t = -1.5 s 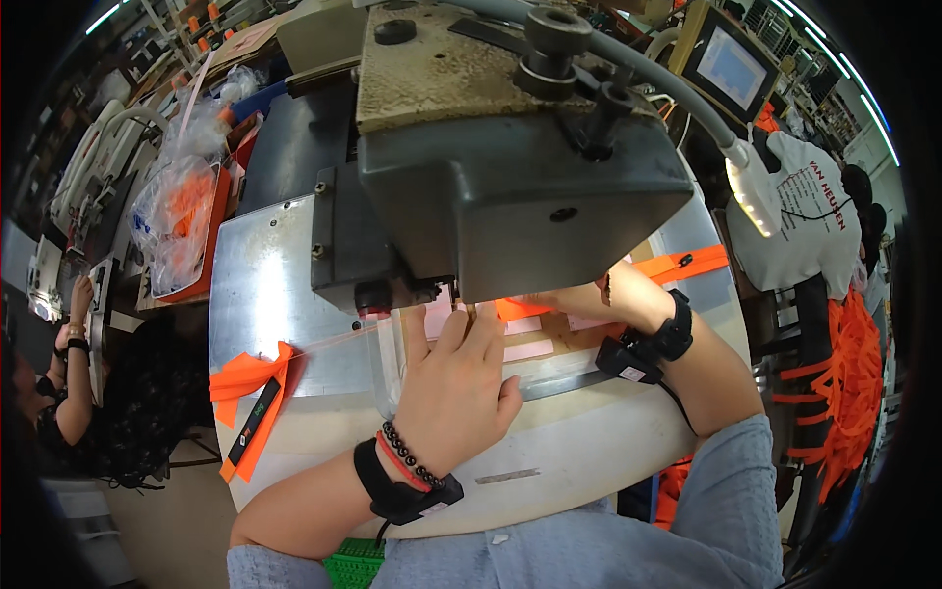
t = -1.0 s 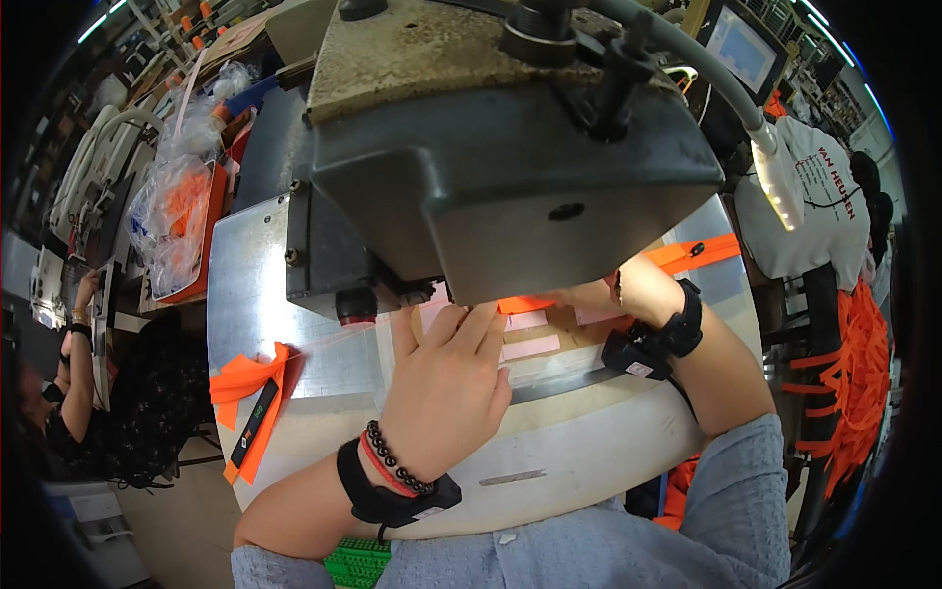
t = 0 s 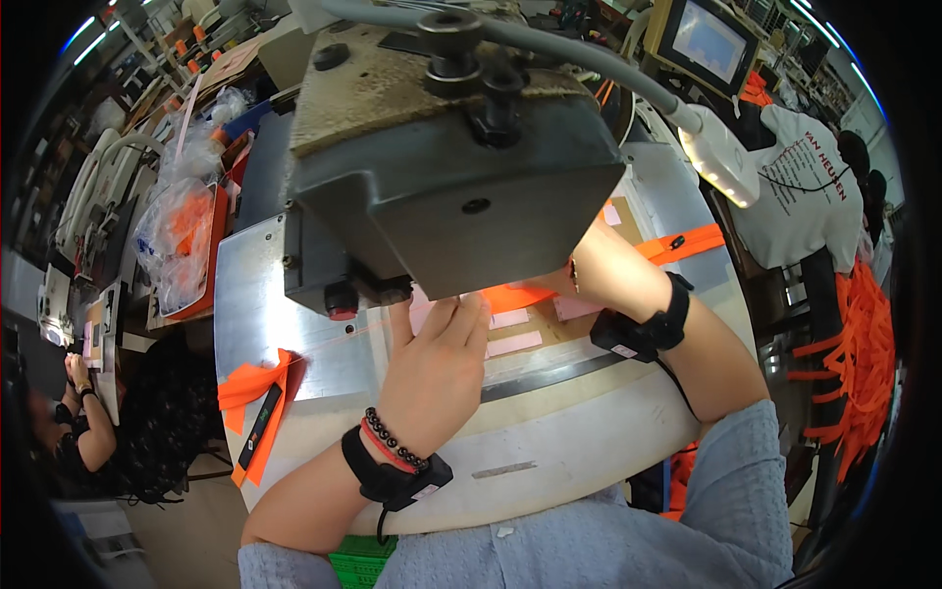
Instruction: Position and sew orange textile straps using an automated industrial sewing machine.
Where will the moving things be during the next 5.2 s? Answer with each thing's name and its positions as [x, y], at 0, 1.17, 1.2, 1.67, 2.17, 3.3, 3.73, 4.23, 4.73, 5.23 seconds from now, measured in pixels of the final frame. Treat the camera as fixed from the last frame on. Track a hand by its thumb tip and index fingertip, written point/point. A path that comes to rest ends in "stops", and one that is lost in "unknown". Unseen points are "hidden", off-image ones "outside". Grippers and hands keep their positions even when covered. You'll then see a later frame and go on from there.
long orange strap with black label: [662, 249] [653, 250] [654, 250] [653, 250] [650, 239] [681, 248] [482, 383] [328, 387] [254, 350] [311, 375]
left hand: [461, 354]/[480, 312] [469, 352]/[483, 306] [469, 351]/[483, 307] [458, 343]/[479, 304] [448, 325]/[470, 283] [493, 389]/[501, 345] [477, 341]/[487, 340] [337, 378]/[346, 396] [181, 368]/[190, 360] [402, 558]/[431, 531]
right hand: [515, 279]/[527, 251] [518, 295]/[519, 280] [518, 295]/[519, 280] [519, 295]/[524, 283] [512, 275]/[511, 259] [542, 302]/[534, 276] [509, 338]/[492, 316] [526, 331]/[463, 287] [766, 330]/[749, 281] [703, 362]/[704, 360]

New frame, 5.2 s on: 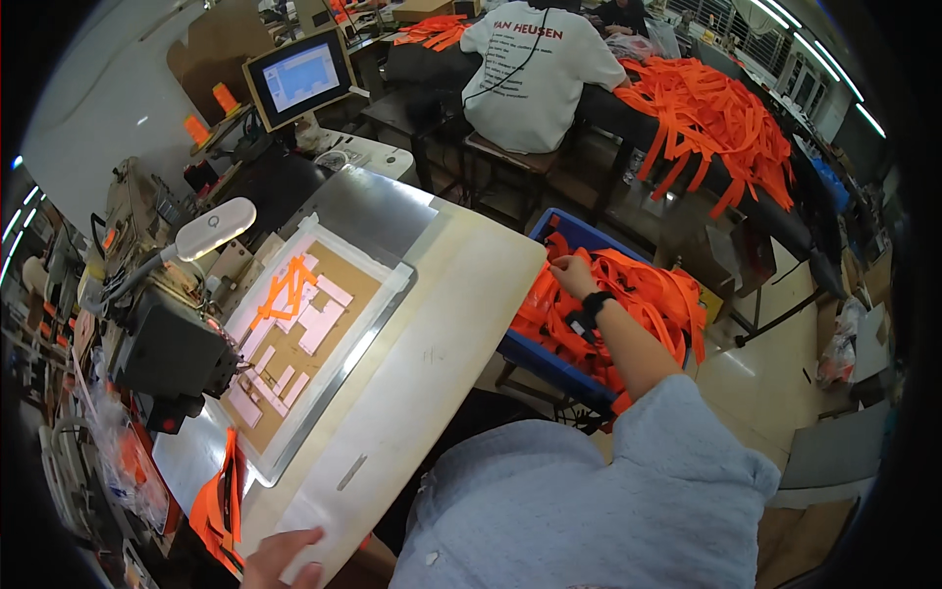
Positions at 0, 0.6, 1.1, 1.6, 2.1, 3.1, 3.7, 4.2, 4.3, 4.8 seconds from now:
bunch of short orange strips: hidden [554, 246] [563, 204] [375, 366] [355, 402] [328, 393] [331, 395] [331, 398] [333, 398] [321, 393]
left hand: [315, 564]/[319, 536] [407, 456]/[419, 436] [385, 434]/[398, 417] [356, 405]/[365, 381] [342, 399]/[355, 401] [327, 410]/[308, 377] [312, 405]/[315, 374] [313, 407]/[321, 374] [323, 407]/[319, 374] [301, 405]/[285, 381]
right hand: [550, 267]/[553, 264] [550, 239]/[551, 244] [571, 184]/[569, 195] [391, 366]/[387, 371] [366, 400]/[355, 390] [328, 382]/[325, 383] [329, 376]/[323, 383] [327, 394]/[324, 387] [326, 395]/[323, 388] [329, 388]/[321, 363]

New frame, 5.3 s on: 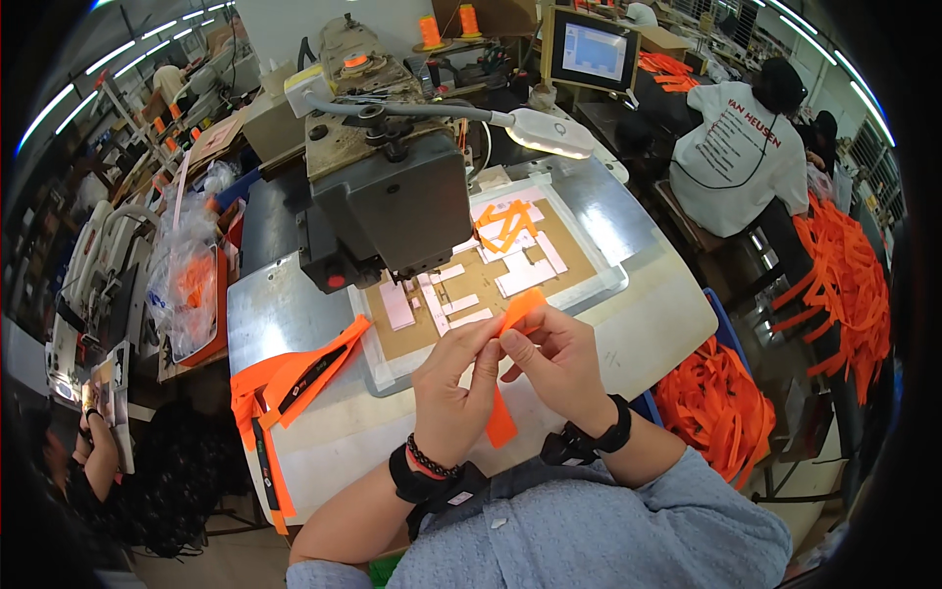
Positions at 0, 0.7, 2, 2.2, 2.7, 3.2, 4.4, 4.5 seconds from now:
bunch of short orange strips: [508, 336] [510, 332] [515, 334] [526, 328] [522, 329] [520, 327] [528, 330] [537, 333]
left hand: [496, 347]/[498, 319] [498, 350]/[502, 322] [492, 355]/[512, 328] [494, 357]/[522, 334] [487, 363]/[519, 326] [490, 359]/[516, 327] [509, 352]/[506, 318] [522, 366]/[520, 337]
right hand: [503, 338]/[501, 333] [506, 336]/[503, 334] [570, 287]/[514, 325] [555, 299]/[513, 322] [543, 311]/[510, 334] [541, 313]/[512, 336] [540, 304]/[527, 313] [551, 293]/[538, 304]

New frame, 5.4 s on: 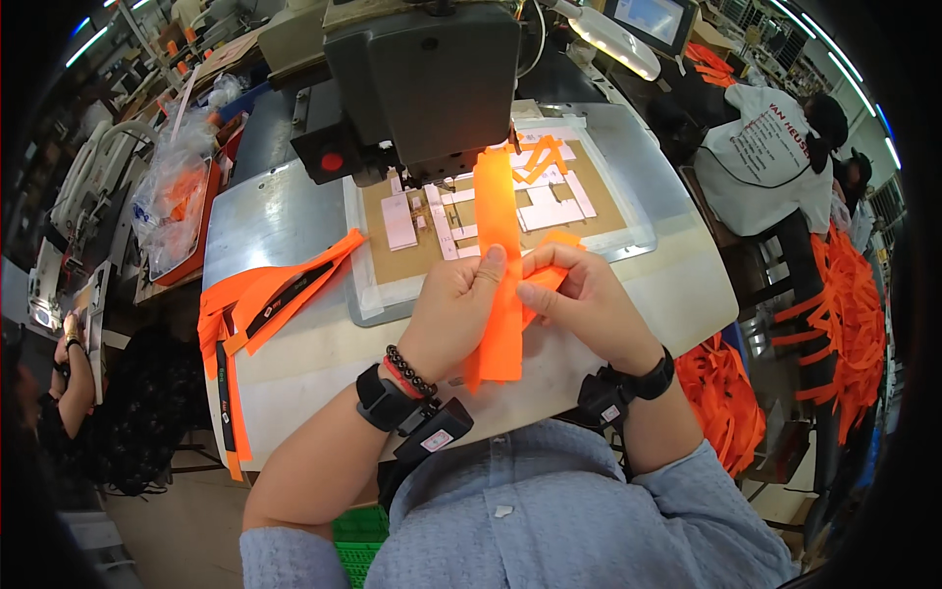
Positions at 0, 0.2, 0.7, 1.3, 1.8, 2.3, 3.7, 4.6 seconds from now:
bunch of short orange strips: [502, 294] [511, 293] [510, 302] [518, 301] [519, 306] [514, 303] [503, 284] [499, 277]
left hand: [504, 254]/[516, 294] [509, 266]/[509, 275] [491, 260]/[496, 276] [488, 255]/[502, 279] [509, 265]/[499, 283] [495, 262]/[500, 273] [475, 253]/[471, 245] [487, 267]/[494, 256]
right hand: [521, 285]/[513, 279] [529, 268]/[522, 274] [520, 278]/[514, 284] [525, 272]/[523, 290] [525, 266]/[526, 283] [526, 267]/[516, 277] [528, 260]/[526, 264] [521, 270]/[509, 245]

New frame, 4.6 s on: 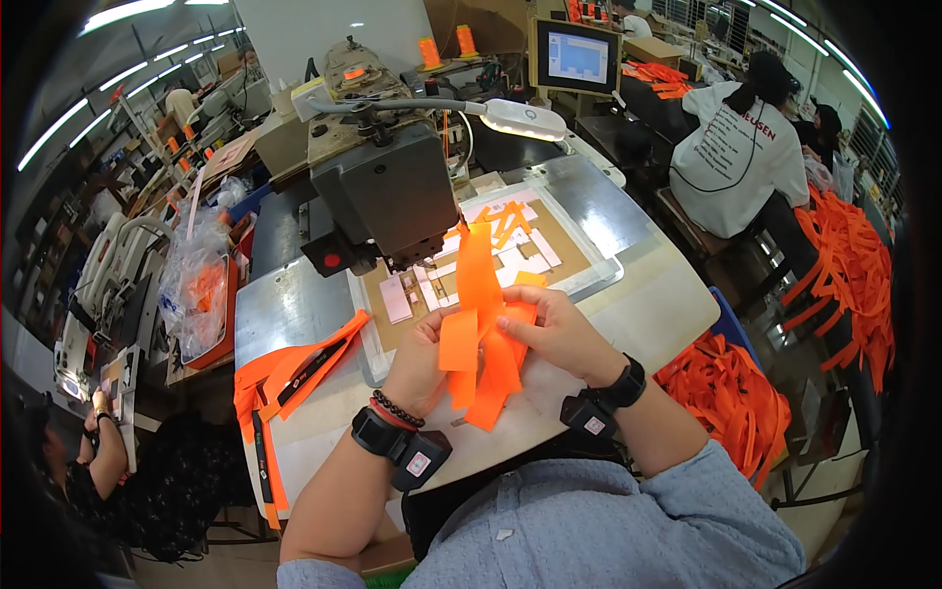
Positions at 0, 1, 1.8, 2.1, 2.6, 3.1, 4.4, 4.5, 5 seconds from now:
bunch of short orange strips: [484, 331] [499, 320] [497, 331] [502, 352] [499, 354] [489, 334] [472, 312] [487, 324] [485, 346]
left hand: [472, 324]/[478, 315] [485, 323]/[481, 299] [465, 324]/[471, 313] [486, 328]/[491, 330] [485, 327]/[485, 331] [475, 321]/[476, 333] [461, 311]/[440, 261] [487, 315]/[453, 259] [480, 324]/[474, 309]
right hand: [500, 322]/[490, 304] [507, 310]/[499, 309] [499, 335]/[513, 262] [496, 345]/[504, 267] [493, 340]/[495, 316] [497, 324]/[493, 329] [508, 302]/[506, 301] [502, 311]/[496, 308] [490, 319]/[489, 312]

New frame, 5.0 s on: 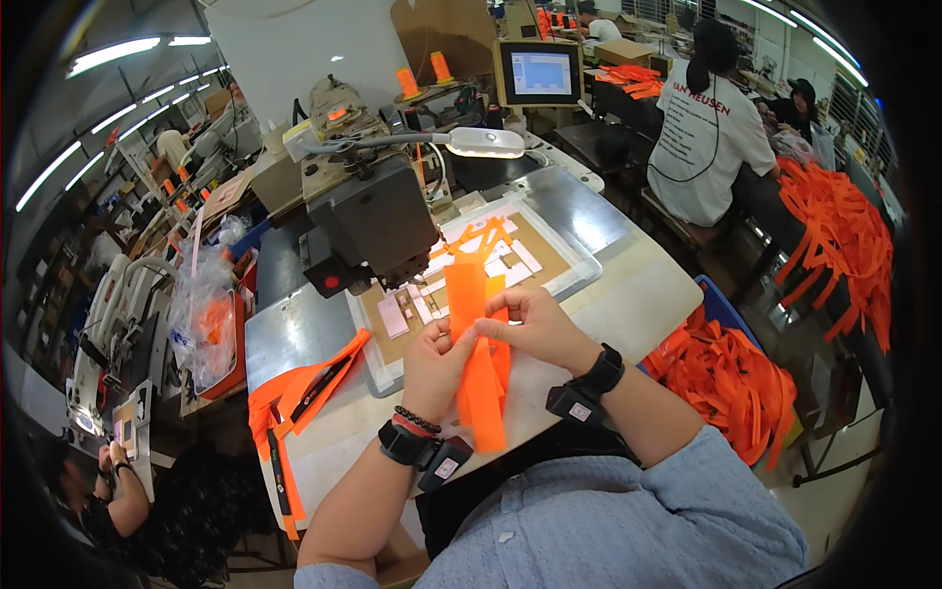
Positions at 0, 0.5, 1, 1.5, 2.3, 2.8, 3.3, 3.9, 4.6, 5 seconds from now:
bunch of short orange strips: [478, 350] [468, 351] [483, 339] [652, 421] [653, 333] [652, 333] hidden hidden hidden hidden
single short orange strip: hidden hidden hidden hidden hidden hidden [682, 315] [649, 281] [483, 296] [485, 297]
left hand: [472, 330]/[466, 318] [458, 326]/[457, 310] [481, 357]/[479, 332] [652, 423]/[658, 391] [651, 335]/[648, 322] [635, 373]/[635, 359] [776, 437]/[794, 439] [672, 580]/outside [437, 310]/[434, 310] [453, 348]/[462, 329]
right hand: [480, 325]/[479, 319] [710, 276]/[727, 246] [650, 348]/[664, 334] [645, 369]/[643, 363] [646, 345]/[644, 353] [648, 334]/[663, 330] [691, 301]/[687, 300] [652, 266]/[647, 247] [504, 295]/[490, 289] [520, 266]/[510, 270]

